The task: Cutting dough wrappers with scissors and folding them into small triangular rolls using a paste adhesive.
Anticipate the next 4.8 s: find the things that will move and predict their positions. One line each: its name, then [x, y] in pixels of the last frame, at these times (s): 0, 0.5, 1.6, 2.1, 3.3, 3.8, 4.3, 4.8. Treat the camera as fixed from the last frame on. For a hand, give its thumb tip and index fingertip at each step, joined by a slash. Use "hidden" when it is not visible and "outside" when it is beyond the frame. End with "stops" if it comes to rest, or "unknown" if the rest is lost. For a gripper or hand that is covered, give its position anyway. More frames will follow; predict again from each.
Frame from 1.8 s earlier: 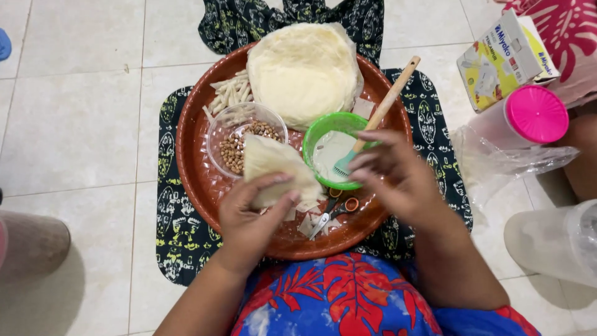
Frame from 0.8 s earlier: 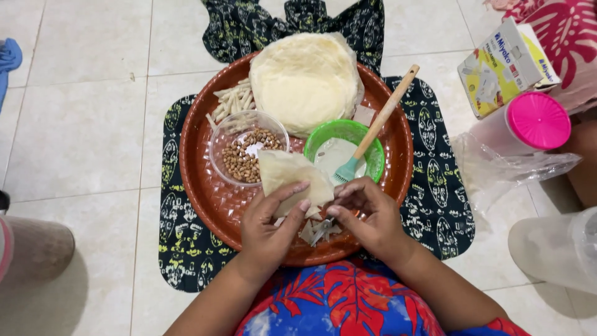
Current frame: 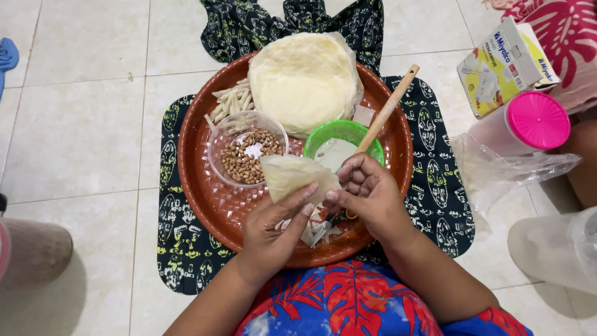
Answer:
folded dough wrapper: [298, 179] [298, 180] [295, 188] [296, 182] [252, 168] [247, 169] [231, 164] [226, 162]
small scissors: [326, 225] [326, 225] [326, 225] [326, 225] [328, 221] [328, 224] [332, 225] [339, 218]
left hand: [309, 213]/[312, 189] [305, 205]/[283, 163] [295, 209]/[281, 162] [313, 220]/[308, 186] [278, 183]/[258, 157] [274, 186]/[253, 160] [258, 178]/[235, 155] [254, 177]/[232, 155]
right hand: [333, 196]/[343, 176] [328, 193]/[341, 163] [325, 206]/[325, 196] [332, 205]/[329, 194] [349, 206]/[333, 199] [350, 213]/[331, 201] [358, 217]/[339, 212] [355, 221]/[343, 205]

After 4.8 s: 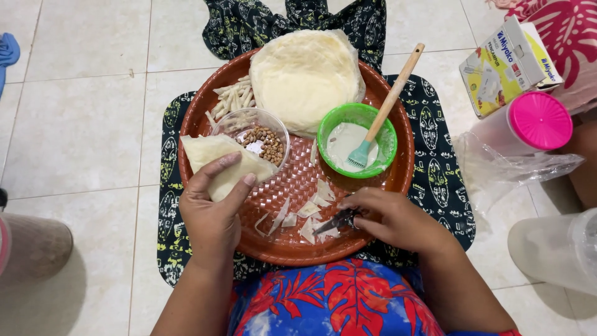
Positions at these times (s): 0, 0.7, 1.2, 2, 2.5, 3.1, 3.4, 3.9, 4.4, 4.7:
folded dough wrapper: [226, 163] [241, 162] [247, 170] [250, 164] [262, 167] [267, 167] [273, 173] [273, 172] [279, 177] [282, 180]
small scissors: [340, 219] [345, 220] [375, 210] [334, 213] [326, 215] [327, 208] [331, 211] [330, 206] [331, 210] [333, 210]
left hand: [254, 178]/[232, 156] [272, 182]/[255, 167] [276, 187]/[257, 165] [284, 184]/[263, 159] [297, 187]/[279, 165] [304, 186]/[285, 163] [309, 192]/[292, 169] [308, 189]/[291, 166] [314, 197]/[299, 174] [320, 201]/[306, 179]
right hand: [356, 222]/[343, 206] [340, 245]/[335, 200] [359, 249]/[349, 194] [340, 245]/[320, 210] [324, 248]/[312, 206] [325, 236]/[322, 203] [326, 241]/[323, 204] [324, 235]/[325, 202] stops

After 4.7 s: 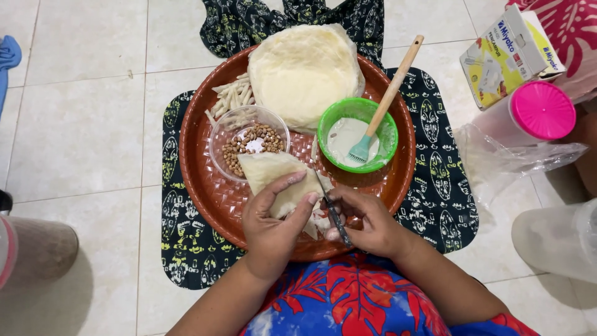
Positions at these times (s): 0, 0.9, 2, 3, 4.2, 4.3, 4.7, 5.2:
folded dough wrapper: [280, 179] [289, 185] [279, 144] [296, 149] stops
small scissors: [332, 208] [336, 210] [345, 209] [331, 206] stops
left hand: [318, 199]/[304, 177] [315, 206]/[306, 183] [287, 181]/[266, 122] [303, 188]/[289, 129] stops

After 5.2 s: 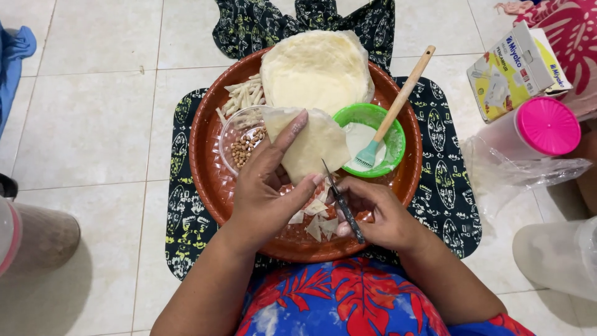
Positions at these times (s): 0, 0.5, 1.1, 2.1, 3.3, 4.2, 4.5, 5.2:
folded dough wrapper: [310, 143] [315, 150] [319, 161] [324, 168] [315, 174] [322, 191] [322, 193] [326, 212]
small scissors: [340, 201] [341, 201] [341, 202] [341, 203] [333, 203] [338, 207] [338, 210] [348, 191]
left hand: [317, 183]/[303, 123] [320, 189]/[311, 129] [323, 199]/[315, 141] [327, 207]/[314, 148] [310, 174]/[308, 170] [324, 196]/[324, 183] [324, 196]/[322, 185] [336, 220]/[330, 214]
right hand: [340, 232]/[332, 205] [340, 233]/[331, 205] [339, 235]/[331, 204] [341, 236]/[335, 208] [330, 233]/[337, 225] [333, 234]/[333, 216] [332, 232]/[331, 220] [331, 208]/[336, 178]

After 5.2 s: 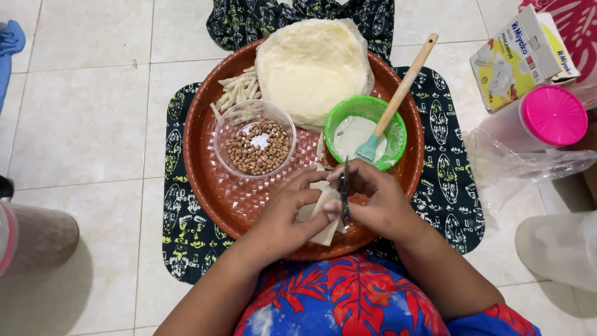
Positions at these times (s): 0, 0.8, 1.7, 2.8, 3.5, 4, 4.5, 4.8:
folded dough wrapper: [323, 211] [323, 209] [302, 195] [303, 204] [313, 193] [339, 181] [340, 180] [327, 168]
small scissors: [345, 189] [368, 175] [343, 208] [339, 206] [366, 186] [379, 168] [383, 164] [372, 187]
left hand: [333, 219]/[326, 213] [329, 203]/[328, 202] [303, 186]/[301, 184] [308, 199]/[307, 197] [313, 189]/[313, 192] [337, 205]/[328, 156] [352, 219]/[333, 166] [337, 209]/[325, 162]
right hand: [328, 207]/[332, 176] [336, 196]/[347, 175] [343, 244]/[336, 216] [338, 240]/[337, 214] [341, 220]/[342, 182] [347, 186]/[364, 163] [345, 184]/[359, 159] [331, 219]/[344, 171]

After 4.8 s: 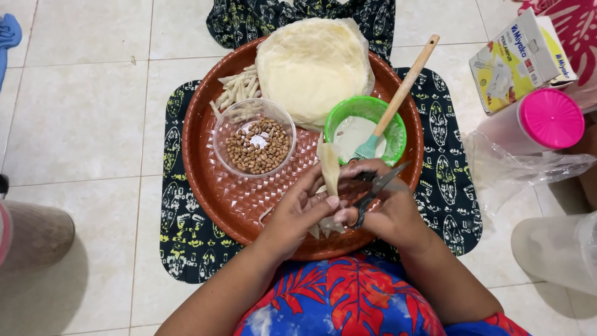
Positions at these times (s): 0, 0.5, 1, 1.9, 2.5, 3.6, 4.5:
folded dough wrapper: [329, 168] [326, 170] [327, 163] [311, 142] [312, 143] [323, 166] [326, 172]
small scissors: [375, 188] [369, 188] [397, 165] [341, 207] [340, 205] [344, 204] [345, 199]
left hand: [340, 208]/[328, 162] [327, 199]/[327, 159] [320, 193]/[277, 121] [307, 185]/[295, 129] [306, 188]/[298, 127] [316, 209]/[312, 136] [322, 213]/[318, 136]
right hand: [333, 219]/[347, 171] [341, 195]/[353, 173] [356, 176]/[373, 155] [332, 241]/[323, 208] [338, 240]/[331, 215] [342, 241]/[330, 211] [342, 234]/[333, 207]

